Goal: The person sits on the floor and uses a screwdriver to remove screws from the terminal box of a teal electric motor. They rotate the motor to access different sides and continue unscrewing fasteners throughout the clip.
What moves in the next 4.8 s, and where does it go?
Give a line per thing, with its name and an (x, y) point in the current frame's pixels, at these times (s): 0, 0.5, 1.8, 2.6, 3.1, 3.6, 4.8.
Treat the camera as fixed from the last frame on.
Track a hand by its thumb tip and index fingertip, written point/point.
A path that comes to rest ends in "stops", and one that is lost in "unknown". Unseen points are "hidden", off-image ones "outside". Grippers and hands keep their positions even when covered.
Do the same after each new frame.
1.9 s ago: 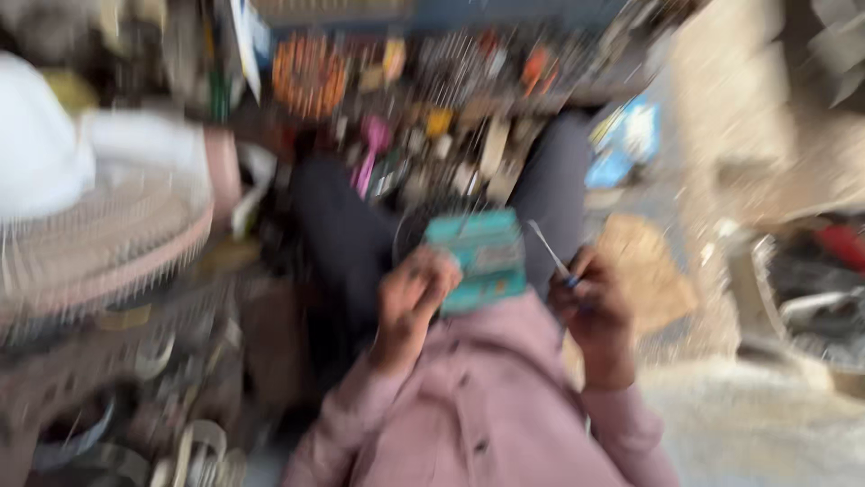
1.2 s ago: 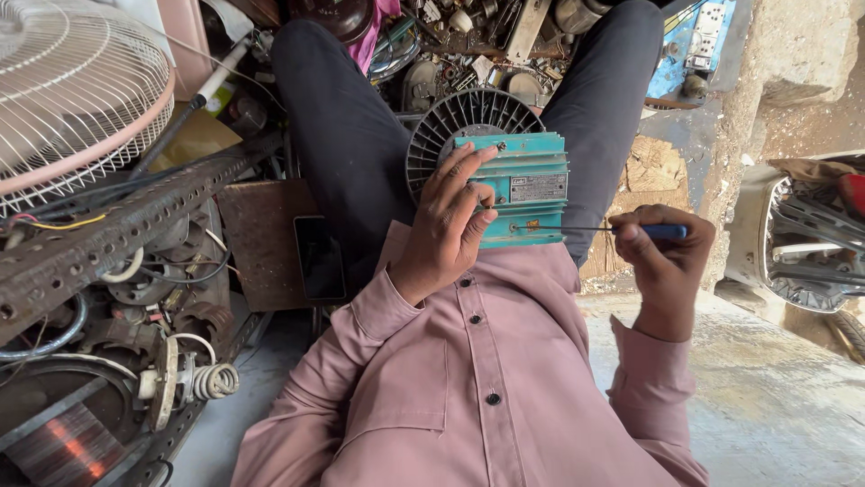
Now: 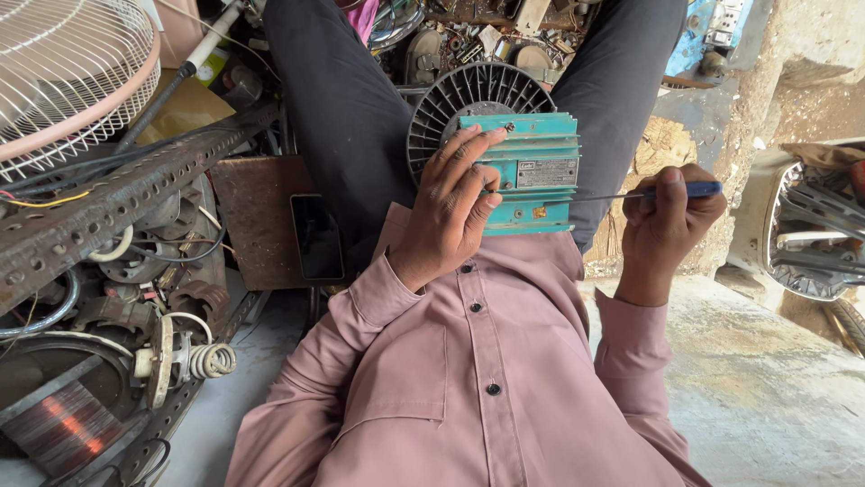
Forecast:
blue-handled screwdriver: (649, 193) (628, 208) (580, 283) (613, 294) (590, 283) (586, 279) (627, 252)
left hand: (500, 192)/(491, 189) (500, 192)/(491, 189) (514, 163)/(508, 155) (511, 163)/(504, 154) (511, 164)/(504, 155) (510, 166)/(499, 161) (512, 172)/(503, 160)
right hand: (658, 174)/(654, 196) (653, 181)/(646, 198) (652, 350)/(592, 314) (696, 353)/(622, 320) (668, 345)/(602, 314) (667, 338)/(604, 308) (717, 268)/(642, 267)

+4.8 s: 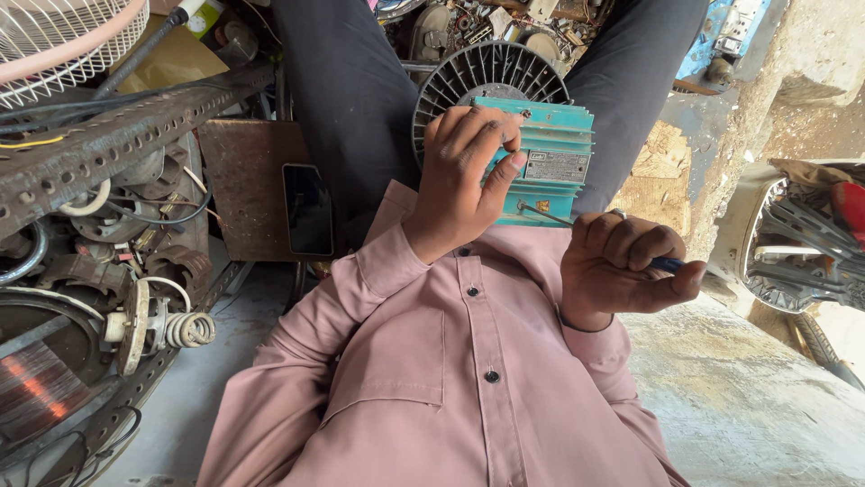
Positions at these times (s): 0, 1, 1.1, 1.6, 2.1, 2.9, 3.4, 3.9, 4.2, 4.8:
blue-handled screwdriver: (629, 249) (638, 255) (642, 258) (640, 254) (640, 254) (624, 237) (624, 238) (624, 237) (623, 237) (617, 232)
left hand: (524, 156)/(516, 143) (512, 217)/(518, 207) (511, 218)/(517, 207) (509, 219)/(522, 207) (519, 189)/(513, 177) (515, 207)/(519, 155) (516, 210)/(519, 160) (517, 207)/(522, 157) (519, 207)/(523, 157) (512, 212)/(519, 162)
right hand: (718, 271)/(642, 265) (723, 293)/(649, 276) (720, 295)/(647, 275) (720, 293)/(646, 276) (721, 293)/(647, 275) (705, 256)/(632, 253) (706, 253)/(633, 254) (711, 251)/(634, 254) (709, 250)/(632, 257) (699, 239)/(625, 251)

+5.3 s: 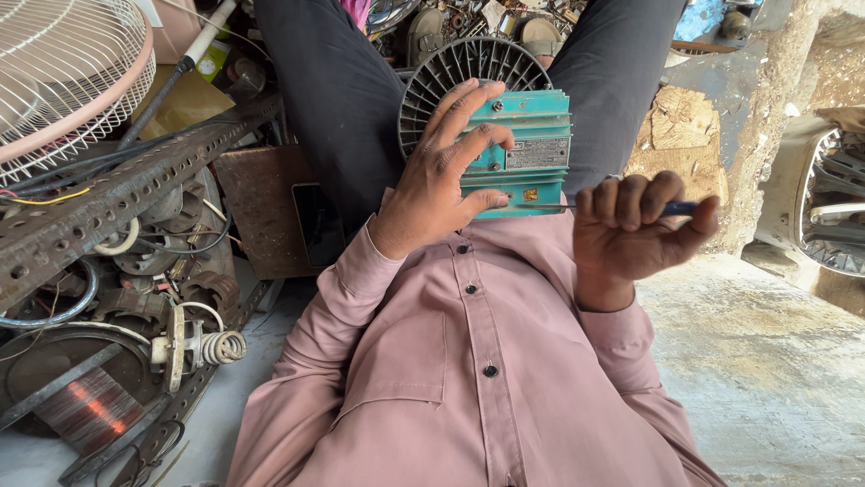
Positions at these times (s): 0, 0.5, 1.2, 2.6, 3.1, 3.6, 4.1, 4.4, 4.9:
blue-handled screwdriver: (629, 207) (656, 188) (625, 199) (635, 203) (632, 202) stops
right hand: (751, 196)/(667, 216) (696, 198)/(627, 207) (678, 189)/(629, 201) (686, 194)/(633, 209) (683, 195)/(632, 207) (681, 198)/(629, 213) (675, 193)/(625, 209) stops

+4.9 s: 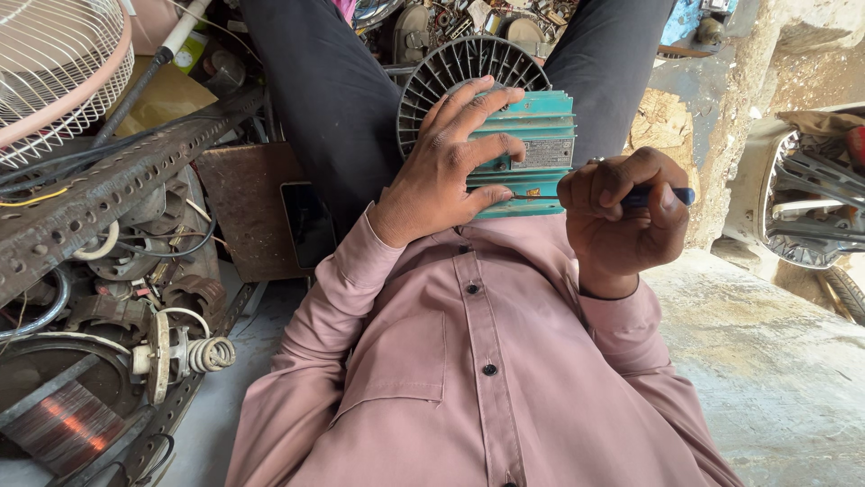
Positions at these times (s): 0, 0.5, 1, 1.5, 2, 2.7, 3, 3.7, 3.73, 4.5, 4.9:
blue-handled screwdriver: (627, 198) (624, 198) (624, 197) (615, 194) (599, 184) (607, 183) (606, 180) (607, 175) (607, 174) (570, 175) (565, 179)
left hand: (515, 201)/(514, 161) (515, 203)/(515, 161) (520, 201)/(514, 160) (522, 199)/(514, 158) (518, 194)/(513, 156) (511, 193)/(513, 155) (511, 193)/(513, 153) (524, 193)/(518, 168) (525, 193)/(522, 167) (534, 193)/(532, 140) (527, 188)/(523, 155)
right hand: (668, 188)/(619, 202) (668, 189)/(616, 205) (666, 188)/(615, 203) (692, 199)/(609, 194) (647, 199)/(587, 199) (662, 197)/(593, 197) (659, 191)/(592, 193) (664, 182)/(592, 184) (663, 182)/(592, 184) (591, 192)/(551, 163) (571, 195)/(554, 171)

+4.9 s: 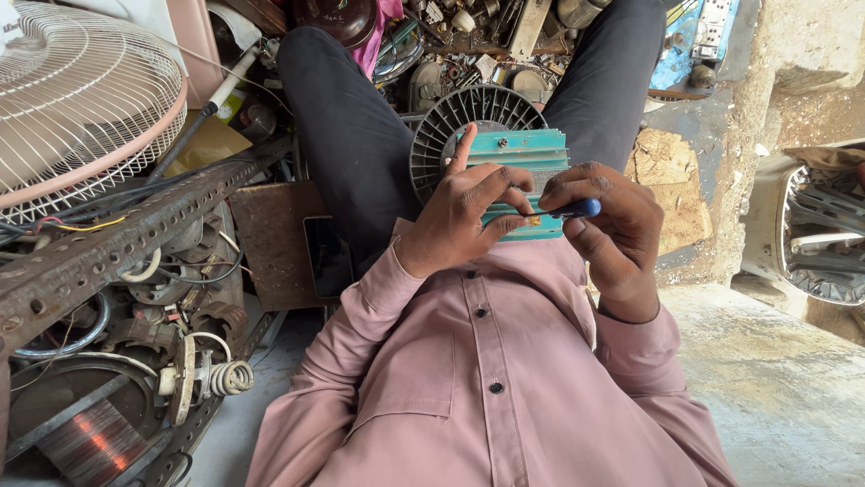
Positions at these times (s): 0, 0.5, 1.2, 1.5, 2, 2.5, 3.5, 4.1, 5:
right hand: (569, 225)/(554, 205) (573, 230)/(557, 211) (576, 225)/(559, 206) (571, 221)/(562, 201) (544, 223)/(559, 205) (542, 228)/(556, 201) (539, 219)/(555, 202) (540, 216)/(563, 194) (536, 235)/(543, 200)

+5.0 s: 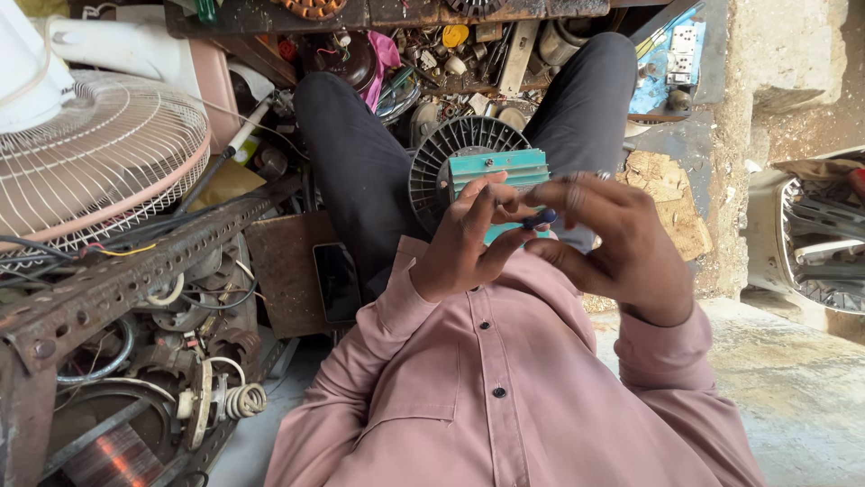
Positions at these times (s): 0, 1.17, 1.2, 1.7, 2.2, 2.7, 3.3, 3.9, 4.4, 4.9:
left hand: (532, 233)/(517, 195) (521, 224)/(519, 193) (522, 223)/(518, 192) (516, 219)/(511, 178) (523, 218)/(492, 179) (523, 224)/(507, 191) (519, 228)/(499, 192) (525, 225)/(520, 178) (522, 231)/(521, 183) (531, 242)/(511, 196)
right hand: (522, 243)/(526, 211) (536, 245)/(529, 221) (537, 244)/(526, 222) (527, 237)/(511, 208) (519, 233)/(529, 203) (514, 247)/(507, 214) (532, 245)/(522, 218) (542, 244)/(523, 217) (532, 249)/(523, 220) (519, 250)/(550, 227)

